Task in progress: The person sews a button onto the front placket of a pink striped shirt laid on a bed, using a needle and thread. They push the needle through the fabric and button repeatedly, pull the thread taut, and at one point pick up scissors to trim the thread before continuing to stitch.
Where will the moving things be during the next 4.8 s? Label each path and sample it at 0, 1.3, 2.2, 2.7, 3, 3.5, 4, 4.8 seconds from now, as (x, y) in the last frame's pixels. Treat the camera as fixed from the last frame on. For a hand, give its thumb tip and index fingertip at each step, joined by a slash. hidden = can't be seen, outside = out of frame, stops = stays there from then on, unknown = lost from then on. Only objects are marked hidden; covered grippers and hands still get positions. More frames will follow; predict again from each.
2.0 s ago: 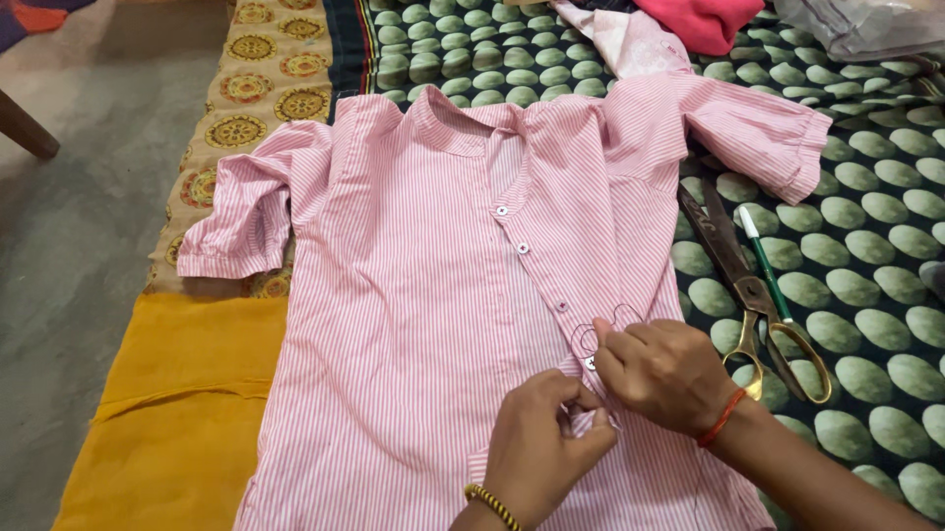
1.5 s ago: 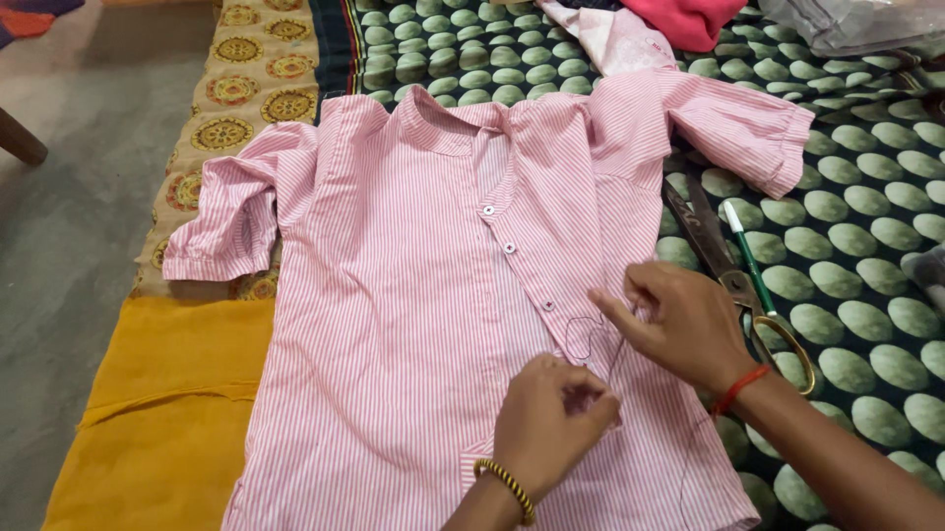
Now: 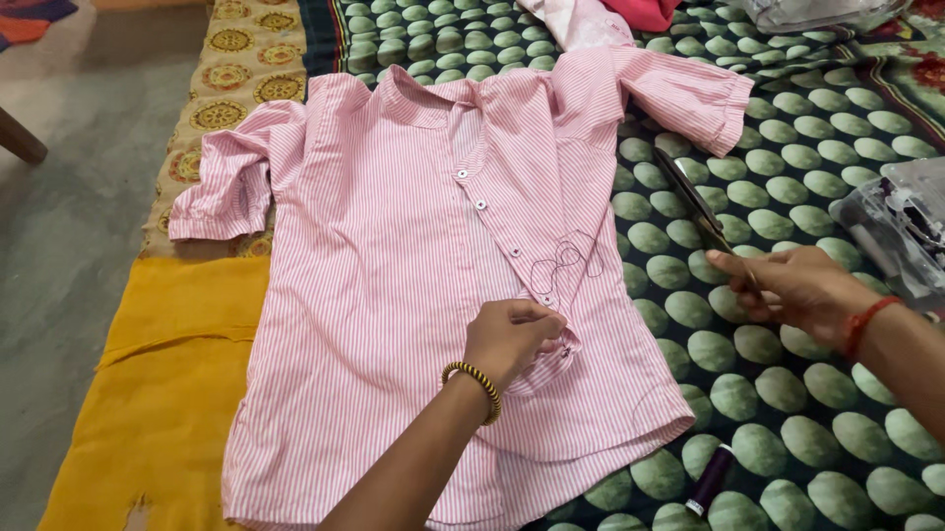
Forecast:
brass-handled scissors: (719, 243) (723, 333) (673, 337) (678, 333) (673, 337) (670, 343) (708, 297) (708, 251)
needle with dark thread: (569, 265) (562, 266) (560, 265) (561, 264) (562, 264) (565, 265) (551, 257) (560, 269)
left hand: (561, 323)/(558, 323) (532, 306)/(528, 313) (563, 315)/(559, 316) (556, 311)/(553, 310) (561, 311)/(556, 313) (562, 309)/(554, 313) (489, 225)/(488, 229) (502, 208)/(511, 212)
right hand: (717, 260)/(723, 282) (796, 407)/(804, 371) (731, 408)/(758, 380) (723, 387)/(742, 375) (724, 398)/(758, 374) (718, 392)/(736, 375) (738, 353)/(767, 340) (705, 313)/(737, 313)

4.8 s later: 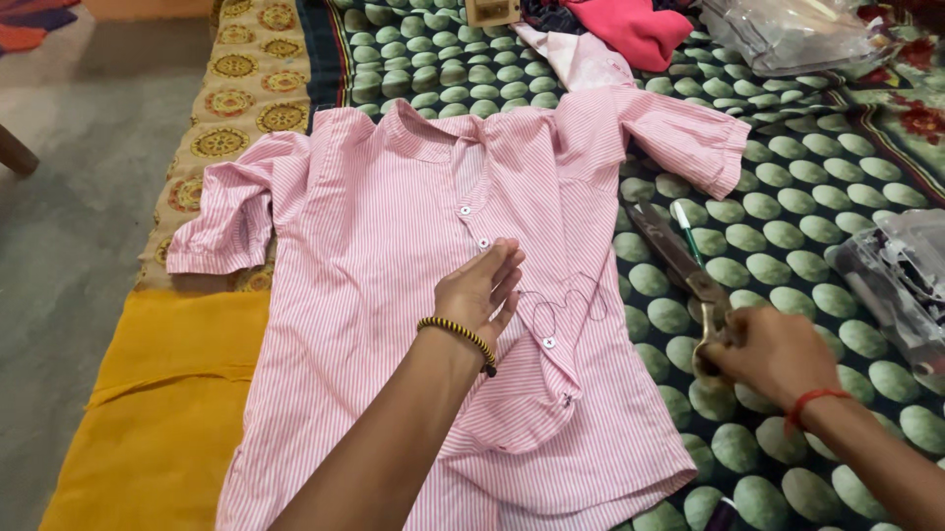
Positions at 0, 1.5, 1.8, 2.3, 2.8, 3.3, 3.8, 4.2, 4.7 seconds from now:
brass-handled scissors: (709, 295) (667, 288) stops
left hand: (504, 243)/(513, 247) (523, 221)/(514, 217) (540, 170)/(556, 202) (533, 183)/(532, 199) (541, 211)/(535, 225) (527, 225)/(516, 236) (538, 238)/(531, 248) (528, 234)/(524, 242) (532, 230)/(527, 239)
right hand: (703, 350)/(734, 350) (551, 215)/(553, 217) (550, 186)/(543, 190) (569, 187)/(550, 195) (546, 208)/(540, 210) (540, 243)/(551, 238) (538, 257)/(555, 259) (541, 263)/(558, 262) (554, 232)/(566, 233)

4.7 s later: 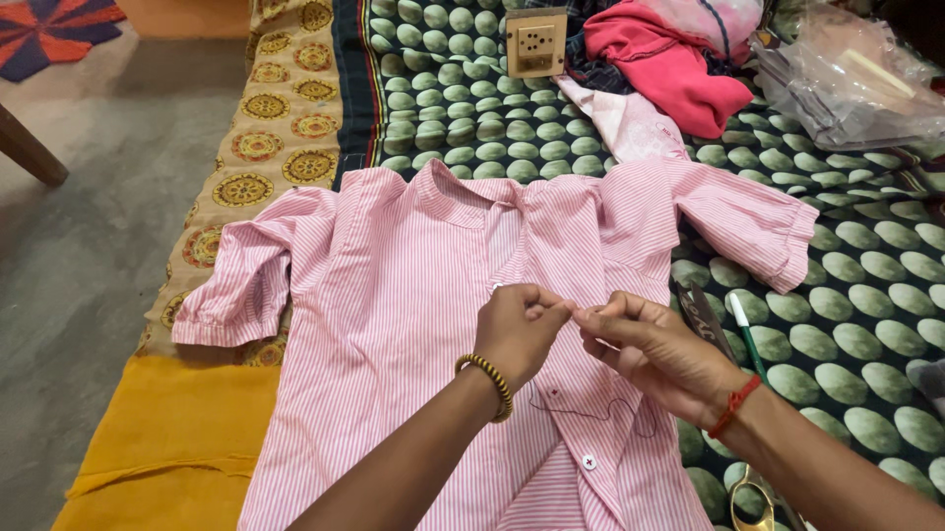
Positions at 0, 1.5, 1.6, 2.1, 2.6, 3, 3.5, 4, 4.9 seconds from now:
needle with dark thread: (591, 403) (568, 400) (568, 400) (579, 404) (575, 400) (574, 401) (574, 400) (574, 401) (584, 403)
left hand: (568, 308)/(560, 316) (538, 307)/(539, 316) (529, 307)/(531, 311) (594, 349)/(590, 344) (567, 318)/(558, 316) (578, 317)/(569, 317) (557, 306)/(544, 313) (565, 303)/(557, 307) (584, 316)/(583, 327)
right hand: (594, 318)/(607, 319) (588, 346)/(575, 354) (595, 342)/(580, 349) (582, 303)/(572, 302) (574, 346)/(578, 341) (575, 350)/(582, 351) (592, 321)/(592, 327) (620, 316)/(619, 303) (589, 294)/(573, 294)

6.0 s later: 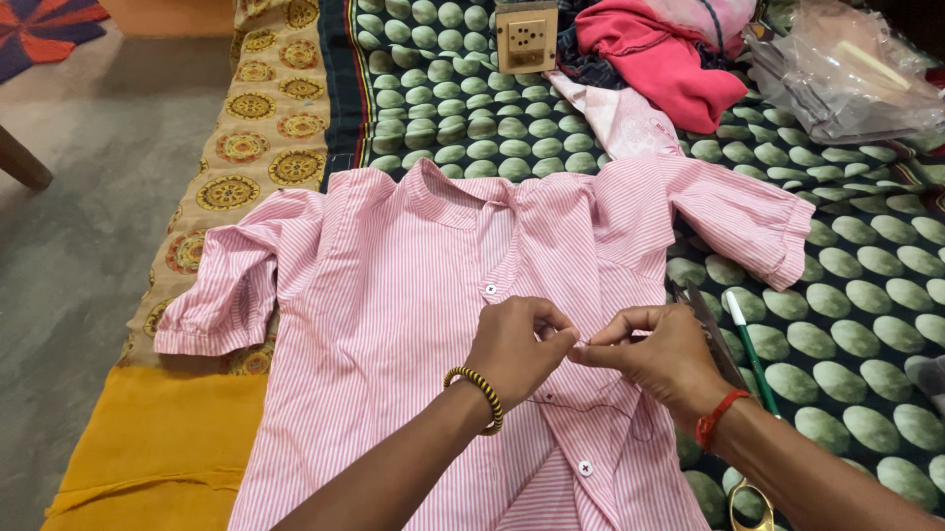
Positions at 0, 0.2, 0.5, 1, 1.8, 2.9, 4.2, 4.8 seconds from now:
needle with dark thread: (579, 406) (579, 405) (576, 408) (573, 404) (577, 403) (592, 323) (596, 333) (569, 347)
left hand: (573, 335)/(565, 332) (567, 338)/(560, 335) (567, 337)/(561, 338) (579, 332)/(576, 338) (561, 352)/(530, 371) (510, 295)/(512, 313) (591, 452)/(547, 451) (560, 435)/(543, 414)
right hand: (578, 357)/(597, 358) (576, 358)/(597, 359) (579, 353)/(597, 352) (609, 338)/(620, 341) (611, 362)/(624, 365) (626, 341)/(626, 331) (698, 287)/(684, 290) (585, 334)/(571, 334)

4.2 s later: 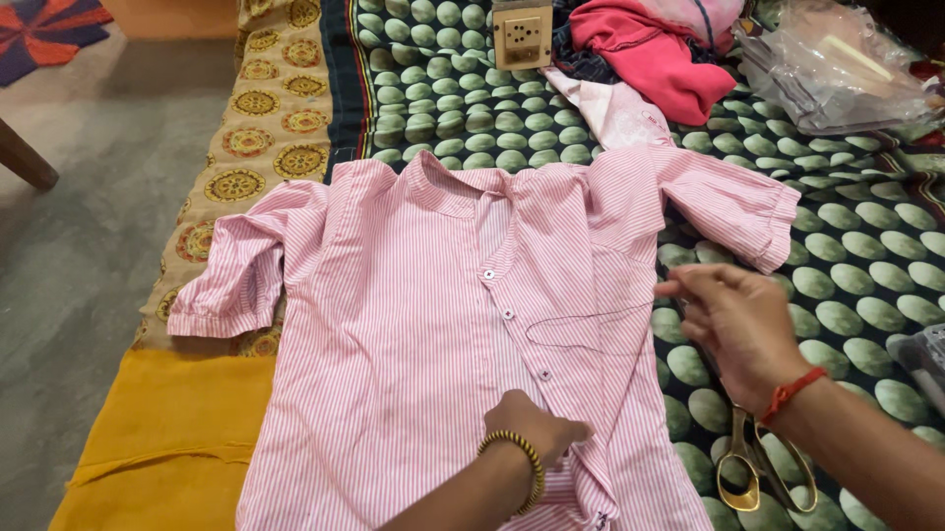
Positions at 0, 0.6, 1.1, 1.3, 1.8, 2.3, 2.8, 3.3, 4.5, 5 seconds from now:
needle with dark thread: (591, 317) (564, 329) (549, 349) (556, 344) (545, 349) (543, 346) (544, 338) (543, 335) stops
left hand: (587, 431)/(545, 433) (556, 414)/(540, 395) (548, 405)/(545, 398) (587, 441)/(547, 434) (585, 425)/(574, 422) (551, 376)/(548, 362) (546, 373)/(541, 370) (542, 368)/(540, 366) (534, 369)/(536, 364) (525, 362)/(529, 357)
right hand: (687, 271)/(674, 274) (579, 316)/(566, 317) (559, 374)/(555, 377) (555, 353)/(545, 352) (549, 362)/(544, 362) (558, 360)/(544, 354) (565, 361)/(550, 359) (566, 359)/(550, 354) stops

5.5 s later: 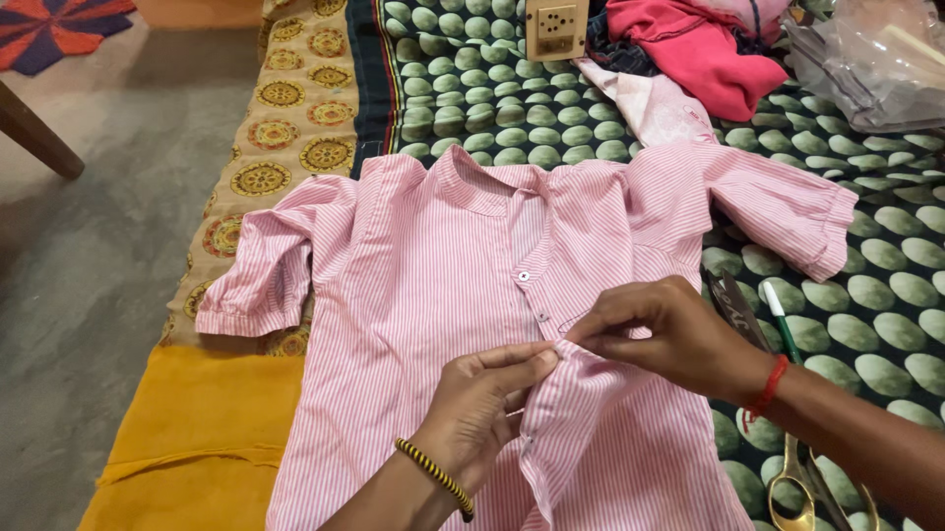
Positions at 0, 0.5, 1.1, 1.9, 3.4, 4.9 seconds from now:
needle with dark thread: (569, 332) (566, 336) (572, 350) (626, 367) (619, 372) (588, 364)
left hand: (549, 360)/(557, 353) (555, 360)/(558, 353) (569, 367)/(566, 364) (551, 355)/(557, 359) (575, 362)/(568, 347) (569, 360)/(559, 346)
right hand: (592, 350)/(570, 340) (592, 351)/(568, 338) (589, 378)/(573, 358) (668, 353)/(699, 357) (620, 326)/(620, 377) (609, 393)/(603, 384)

